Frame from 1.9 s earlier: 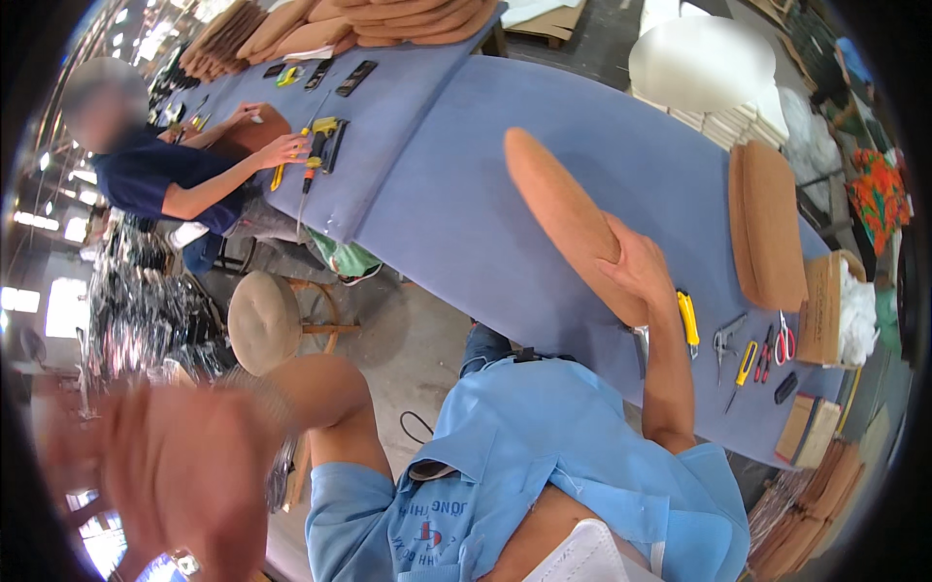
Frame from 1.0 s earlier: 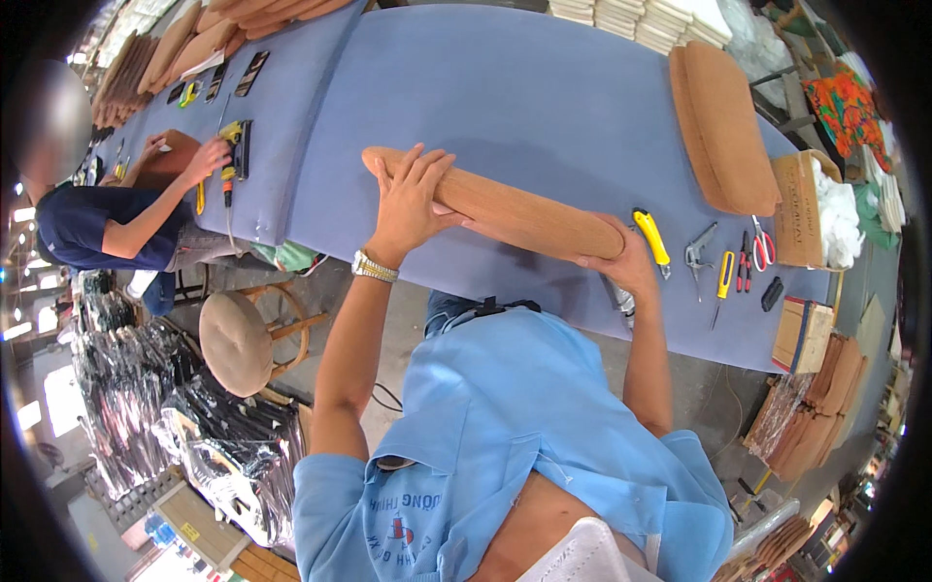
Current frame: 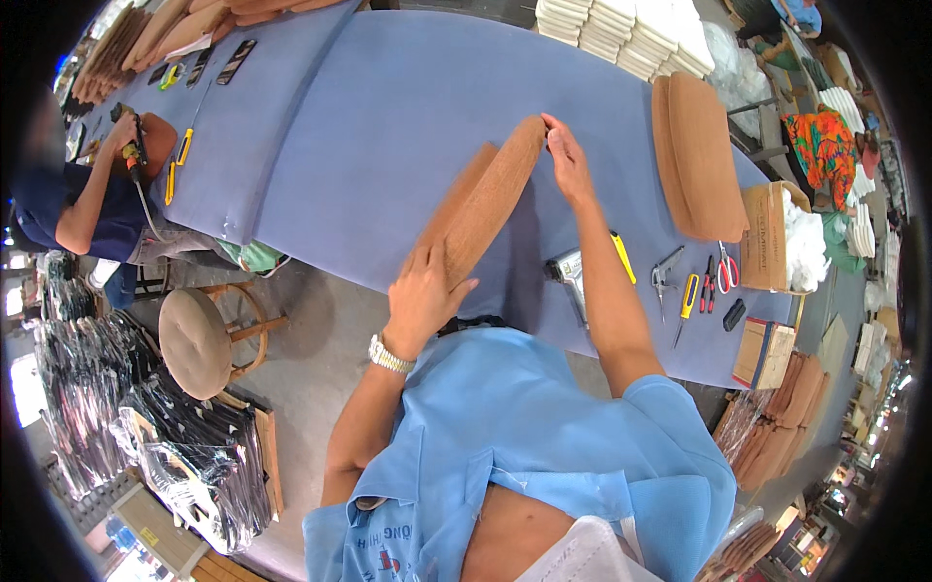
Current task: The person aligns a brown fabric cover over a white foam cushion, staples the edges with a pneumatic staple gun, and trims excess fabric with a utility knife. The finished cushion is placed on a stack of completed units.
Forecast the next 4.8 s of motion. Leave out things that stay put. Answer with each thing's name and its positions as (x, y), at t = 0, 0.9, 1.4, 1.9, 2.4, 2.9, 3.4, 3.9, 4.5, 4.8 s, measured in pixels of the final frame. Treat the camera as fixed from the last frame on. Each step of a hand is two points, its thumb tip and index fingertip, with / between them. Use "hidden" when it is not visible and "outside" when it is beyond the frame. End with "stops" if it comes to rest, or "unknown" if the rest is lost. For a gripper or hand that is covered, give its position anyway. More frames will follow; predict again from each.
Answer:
brown fabric-covered cushion: (481, 204) (475, 212) (457, 246) (456, 205) (478, 170) (440, 226) (444, 231) (642, 104) (714, 157) (707, 152)
left hand: (474, 280)/(444, 232) (486, 168)/(492, 161) (413, 343)/(411, 302) (475, 270)/(426, 223) (367, 197)/(354, 181) (307, 266)/(321, 246) (261, 202)/(290, 185) (531, 192)/(531, 137) (599, 494)/(664, 366) (696, 501)/(725, 464)
right hand: (543, 132)/(540, 115) (466, 202)/(482, 161) (520, 143)/(502, 141) (496, 139)/(474, 145) (559, 115)/(551, 126) (564, 216)/(560, 197) (546, 298)/(543, 265) (678, 272)/(666, 243) (734, 222)/(729, 223) (733, 218)/(731, 219)

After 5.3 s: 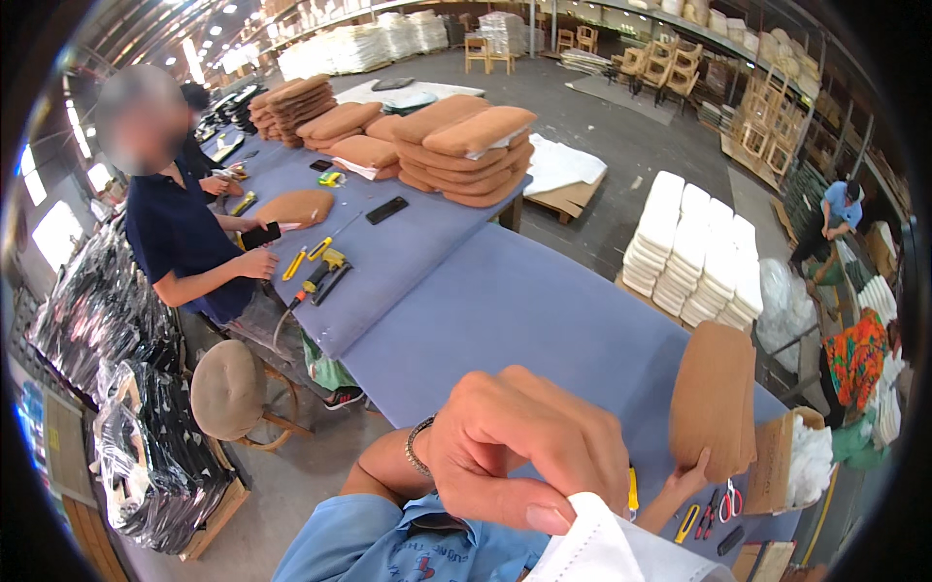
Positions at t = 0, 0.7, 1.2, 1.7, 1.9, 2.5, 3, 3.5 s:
brown fabric-covered cushion: (714, 396) (580, 384) (534, 398) (502, 430) (501, 424) (516, 439) (520, 464) (518, 403)
left hand: (537, 529)/(583, 516) (365, 564)/(469, 552) (526, 428)/(530, 429) (472, 439)/(485, 445) (478, 418)/(493, 433) (508, 428)/(520, 427) (419, 441)/(439, 449) (436, 399)/(439, 407)
right hand: (708, 448)/(713, 449) (551, 475)/(595, 453) (490, 495)/(536, 439) (502, 477)/(502, 464) (527, 446)/(530, 434) (595, 356)/(595, 351) (627, 421)/(619, 414) (626, 408)/(629, 400)

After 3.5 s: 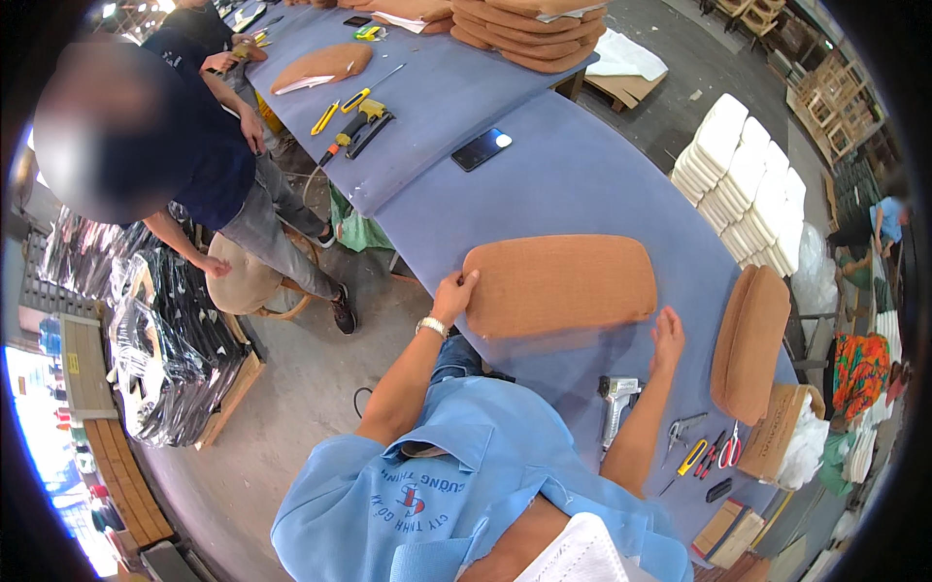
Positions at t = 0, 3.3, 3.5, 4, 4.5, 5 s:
right hand: (663, 315)/(666, 308) (556, 411)/(544, 419) (561, 413)/(549, 421) (562, 412)/(547, 422) (638, 456)/(636, 448) (690, 488)/(683, 498)

